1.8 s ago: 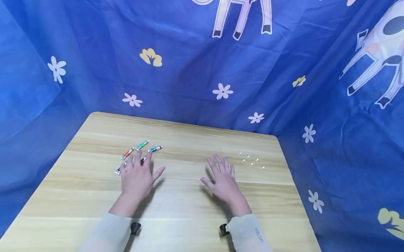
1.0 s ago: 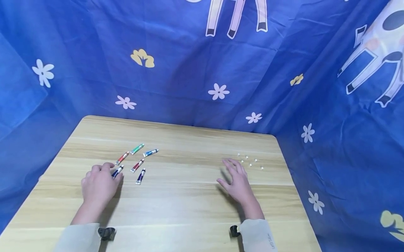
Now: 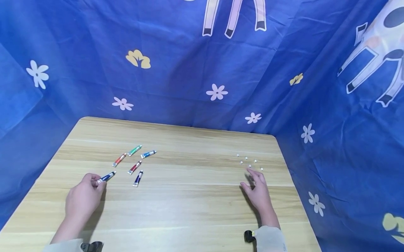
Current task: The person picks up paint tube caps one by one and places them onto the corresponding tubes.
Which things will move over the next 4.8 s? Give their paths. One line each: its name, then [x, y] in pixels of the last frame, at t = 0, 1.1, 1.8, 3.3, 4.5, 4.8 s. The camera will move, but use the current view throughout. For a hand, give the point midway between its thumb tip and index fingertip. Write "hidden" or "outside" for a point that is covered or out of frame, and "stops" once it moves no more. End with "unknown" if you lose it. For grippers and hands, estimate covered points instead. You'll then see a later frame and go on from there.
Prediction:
dark blue paint tube: [107, 177] [107, 185] [106, 186] [108, 181] [115, 178] [117, 177]
small white cap: [261, 169] [261, 169] [261, 169] [263, 167] [277, 167] [279, 169]
left hand: [89, 181] [88, 190] [88, 191] [91, 186] [100, 185] [104, 185]
right hand: [234, 177] [255, 174] [255, 169] [254, 167] [269, 168] [271, 168]

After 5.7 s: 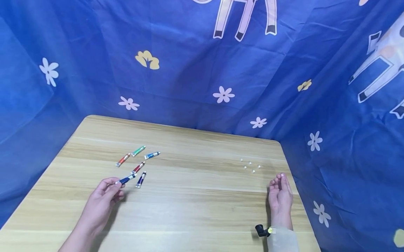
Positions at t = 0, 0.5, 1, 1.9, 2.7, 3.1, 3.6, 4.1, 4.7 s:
dark blue paint tube: [126, 180] [139, 180] [150, 182] [158, 180] [170, 182] [175, 182] [179, 183] [183, 184] [188, 187]
small white cap: [282, 175] [274, 175] [260, 174] [243, 174] [233, 176] [225, 178] [213, 181] [205, 184] [199, 186]
left hand: [110, 184] [122, 182] [134, 184] [141, 184] [153, 185] [158, 185] [162, 186] [166, 188] [170, 190]
right hand: [273, 175] [265, 176] [252, 175] [234, 175] [224, 177] [214, 178] [203, 181] [194, 184] [188, 187]

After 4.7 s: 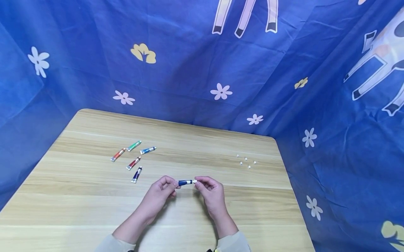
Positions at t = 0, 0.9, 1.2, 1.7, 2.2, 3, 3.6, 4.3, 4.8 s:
small white cap: [195, 181] [194, 183] [194, 184] [195, 185] [197, 187] [197, 187] [197, 188] stops
right hand: [184, 182] [183, 184] [183, 184] [185, 186] [186, 187] [184, 187] [184, 191] stops

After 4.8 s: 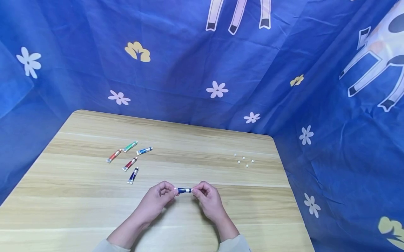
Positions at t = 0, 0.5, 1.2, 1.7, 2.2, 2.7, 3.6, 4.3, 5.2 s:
dark blue paint tube: [183, 190] [182, 192] [180, 192] [181, 191] [182, 189] [181, 187] [183, 177] [181, 170] [183, 159]
small white cap: [193, 190] [192, 191] [191, 190] [191, 190] [191, 189] [190, 187] [192, 178] [190, 171] [190, 160]
left hand: [166, 193] [166, 195] [169, 194] [170, 193] [170, 192] [170, 189] [172, 178] [170, 172] [171, 160]
right hand: [181, 192] [181, 192] [179, 191] [179, 191] [184, 188] [201, 180] [232, 167] [240, 166] [247, 160]

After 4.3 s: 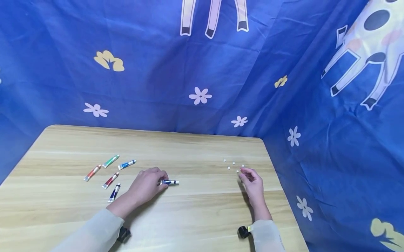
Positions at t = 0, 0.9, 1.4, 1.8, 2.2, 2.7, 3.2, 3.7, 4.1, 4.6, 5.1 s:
dark blue paint tube: [169, 182] [170, 170] [175, 163] [176, 159] stops
small white cap: [177, 182] [177, 170] [182, 163] [182, 159] stops
small white cap: [243, 166] [243, 166] [243, 166] [243, 166] [243, 166] [243, 165] [243, 164] [244, 164] [247, 164] [252, 165] [254, 171]
left hand: [156, 185] [157, 171] [162, 163] [163, 160] [164, 158] [163, 158] [160, 154] [140, 154] [117, 159] [83, 169] [80, 174]
right hand: [230, 172] [237, 165] [236, 165] [235, 164] [234, 165] [233, 166] [233, 165] [235, 164] [237, 164] [242, 165] [244, 171]

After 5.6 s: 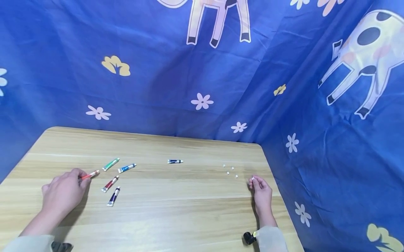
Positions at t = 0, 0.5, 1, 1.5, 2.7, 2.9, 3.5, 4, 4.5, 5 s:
orange paint tube: [88, 176] [86, 179] [86, 184] [98, 189] [128, 188] [131, 187] [141, 187] [150, 187] [154, 189] [161, 192]
small white cap: [252, 178] [253, 181] [251, 181] [250, 181] [235, 180] [232, 179] [223, 180] [213, 182] [203, 185] [195, 188]
left hand: [74, 178] [74, 179] [75, 185] [84, 192] [114, 190] [116, 188] [127, 188] [136, 188] [140, 190] [147, 193]
right hand: [243, 178] [243, 181] [240, 180] [240, 180] [226, 180] [222, 180] [213, 180] [203, 183] [193, 186] [183, 189]

